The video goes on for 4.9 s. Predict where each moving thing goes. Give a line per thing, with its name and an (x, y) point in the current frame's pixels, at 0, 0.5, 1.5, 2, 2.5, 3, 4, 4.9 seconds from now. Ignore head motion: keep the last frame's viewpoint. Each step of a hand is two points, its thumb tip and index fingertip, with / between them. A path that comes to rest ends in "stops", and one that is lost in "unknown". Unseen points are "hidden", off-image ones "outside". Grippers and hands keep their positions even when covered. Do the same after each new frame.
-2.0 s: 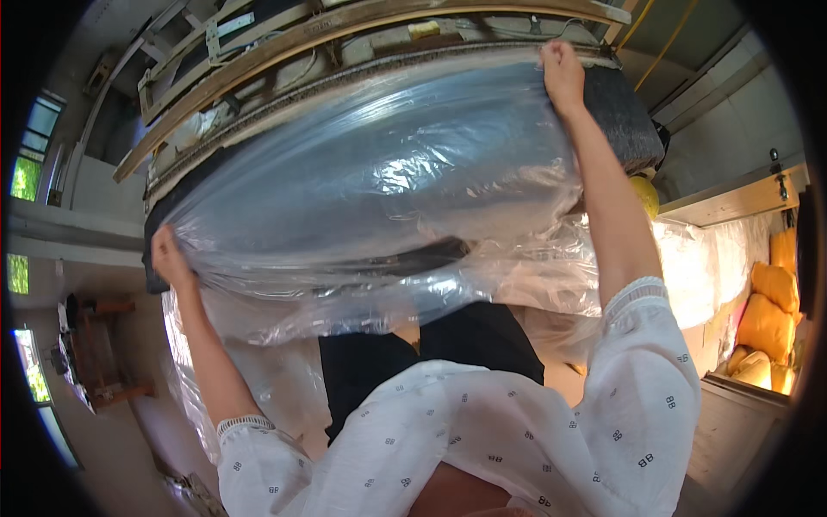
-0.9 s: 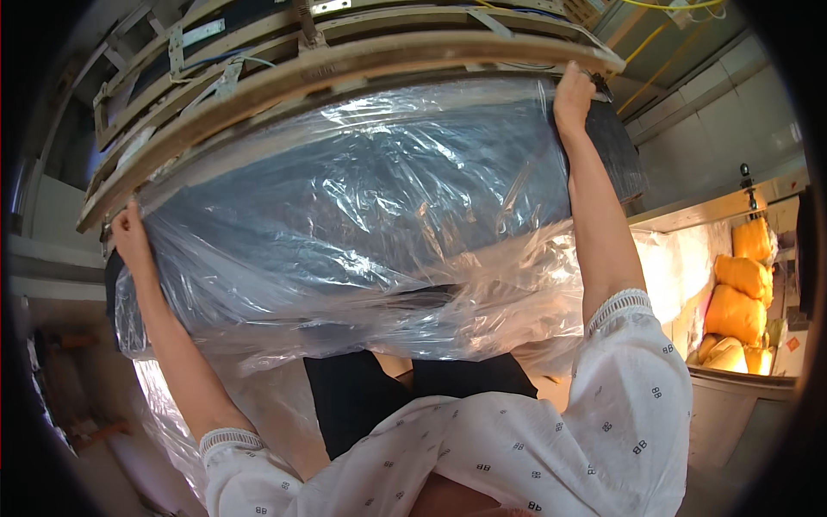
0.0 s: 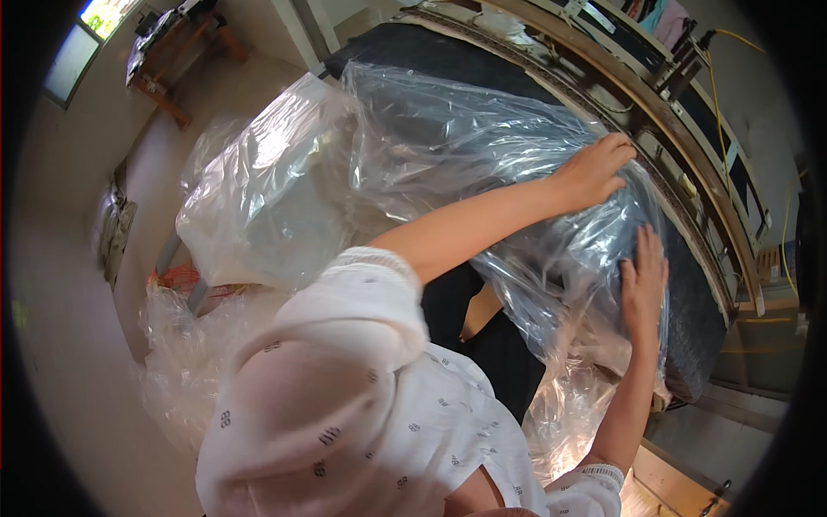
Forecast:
large clear plastic bag: (530, 207) (521, 209) (559, 232) (601, 291) (595, 313) (554, 318) (608, 371) (552, 251)
left hand: (621, 180)/(624, 163) (339, 173)/(327, 155) (484, 352)/(528, 321) (547, 261)/(555, 241) (544, 304)/(553, 292) (520, 239)/(526, 235) (356, 26)/(350, 26) (406, 28)/(400, 25)
right hand: (635, 264)/(642, 233) (676, 250)/(683, 232) (684, 274)/(692, 242) (556, 328)/(555, 323) (549, 319)/(545, 312) (574, 335)/(582, 331) (717, 491)/(713, 492) (730, 370)/(735, 360)

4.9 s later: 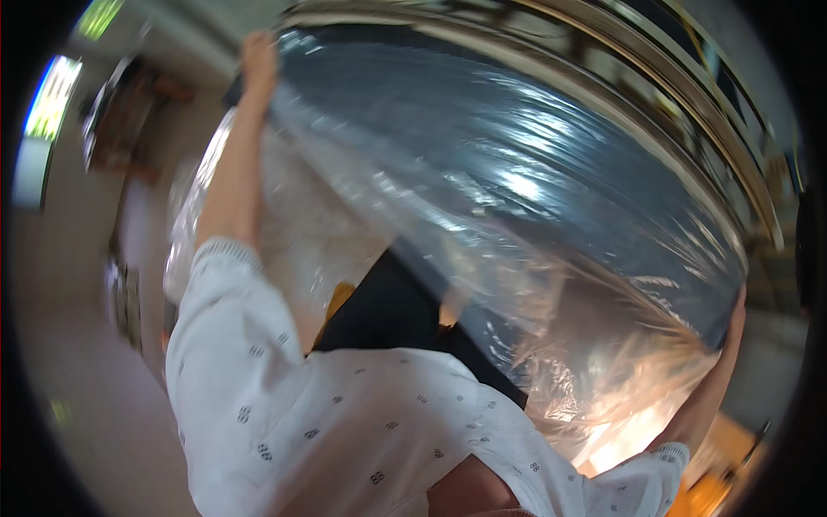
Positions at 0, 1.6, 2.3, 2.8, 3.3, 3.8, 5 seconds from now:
large clear plastic bag: (504, 220) (476, 277) (550, 270) (544, 254) (522, 257) (491, 214) (458, 170)
left hand: (284, 30)/(281, 29) (260, 21)/(268, 24) (245, 48)/(242, 47) (230, 60)/(227, 57) (168, 117)/(172, 112) (224, 52)/(228, 51) (243, 16)/(253, 19)
right hand: (748, 296)/(751, 286) (659, 442)/(645, 417) (722, 350)/(739, 327) (719, 277)/(729, 281) (702, 248)/(705, 248) (747, 238)/(749, 234) (751, 235)/(746, 234)

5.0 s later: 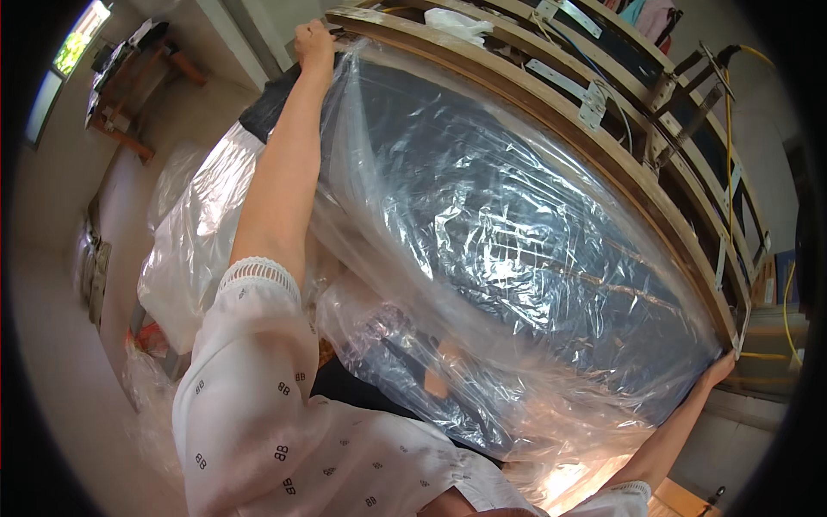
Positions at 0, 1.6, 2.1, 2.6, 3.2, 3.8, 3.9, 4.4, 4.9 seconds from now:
large clear plastic bag: (498, 265) (569, 428) (564, 454) (573, 358) (507, 313) (486, 263) (482, 259) (480, 340) (503, 369)
left hand: (317, 21)/(325, 27) (341, 165)/(337, 144) (276, 71)/(271, 66) (272, 77)/(265, 83) (353, 65)/(341, 65) (355, 60)/(347, 62) (364, 59)/(355, 61) (358, 55)/(352, 56) (342, 55)/(333, 56)
right hand: (734, 350)/(730, 348) (588, 459)/(596, 452) (650, 498)/(649, 499) (689, 405)/(698, 396) (720, 367)/(723, 365) (364, 219)/(372, 176) (362, 163)/(375, 133) (615, 481)/(620, 455) (613, 480)/(616, 470)

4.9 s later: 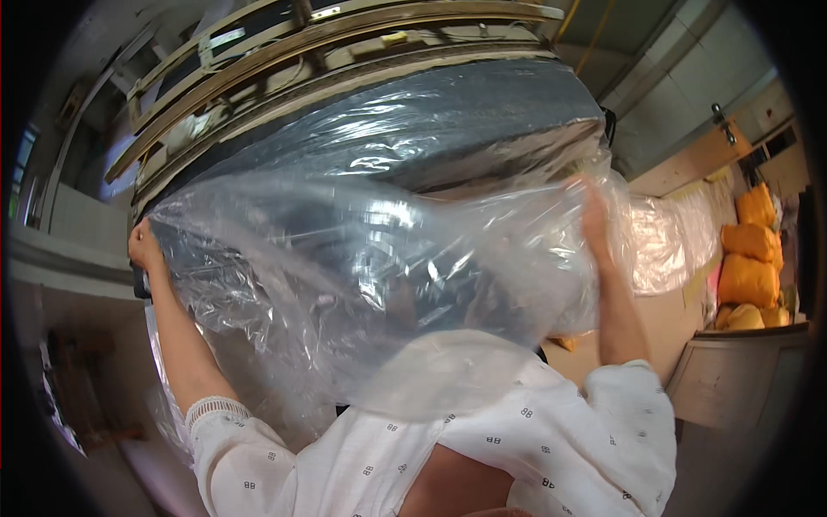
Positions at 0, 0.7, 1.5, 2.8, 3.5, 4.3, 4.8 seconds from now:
large clear plastic bag: (388, 239) (402, 207) (416, 202) (445, 194) (429, 196) (439, 186) (441, 190)
left hand: (144, 217)/(142, 223) (140, 246)/(138, 250) (134, 248)/(132, 251) (134, 251)/(131, 253) (132, 251)/(129, 255) (137, 247)/(135, 252) (137, 246)/(135, 250)
right hand: (583, 193)/(573, 187) (565, 126)/(569, 107) (556, 107)/(560, 105) (562, 120)/(561, 119) (535, 86)/(537, 87) stops

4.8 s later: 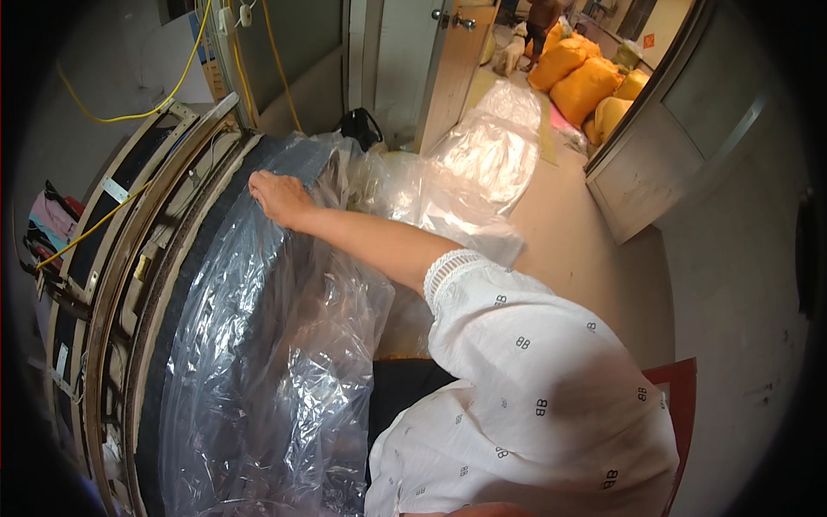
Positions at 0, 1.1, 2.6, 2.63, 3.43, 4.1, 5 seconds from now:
large clear plastic bag: (278, 343) (274, 348) (278, 394) (277, 397) (239, 378) (236, 373) (273, 359)
right hand: (253, 194)/(256, 191) (252, 195)/(255, 193) (241, 200)/(242, 193) (239, 200)/(239, 193) (226, 161)/(230, 158) (228, 143)/(242, 137) (226, 258)/(228, 242)

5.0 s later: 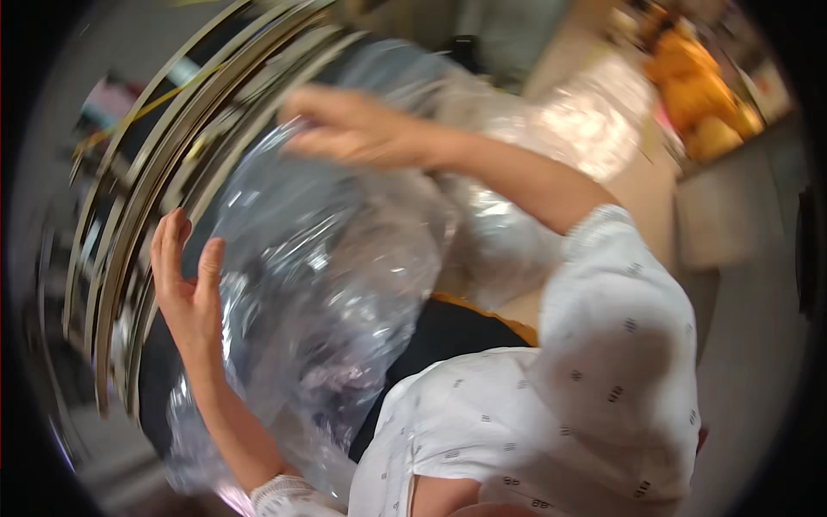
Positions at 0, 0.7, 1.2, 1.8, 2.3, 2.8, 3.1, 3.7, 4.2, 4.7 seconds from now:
large clear plastic bag: (323, 278) (366, 285) (407, 264) (365, 234) (297, 294) (262, 347) (276, 320) (318, 252) (316, 264) (303, 278)
left hand: (186, 256)/(164, 234) outside (153, 446)/(153, 447) (164, 447)/(169, 446) (145, 374)/(146, 377) (138, 378)/(141, 379) (139, 382)/(139, 385) (140, 400)/(141, 402) (160, 422)/(160, 422) (168, 435)/(170, 438)
right hand: (297, 147)/(304, 130) (370, 166)/(346, 164) (514, 83)/(514, 84) (362, 70)/(361, 54) (414, 23)/(413, 12) (329, 410)/(301, 402) (338, 288)/(339, 292) (399, 212)/(379, 195) (447, 104)/(441, 99) (350, 98)/(344, 80)

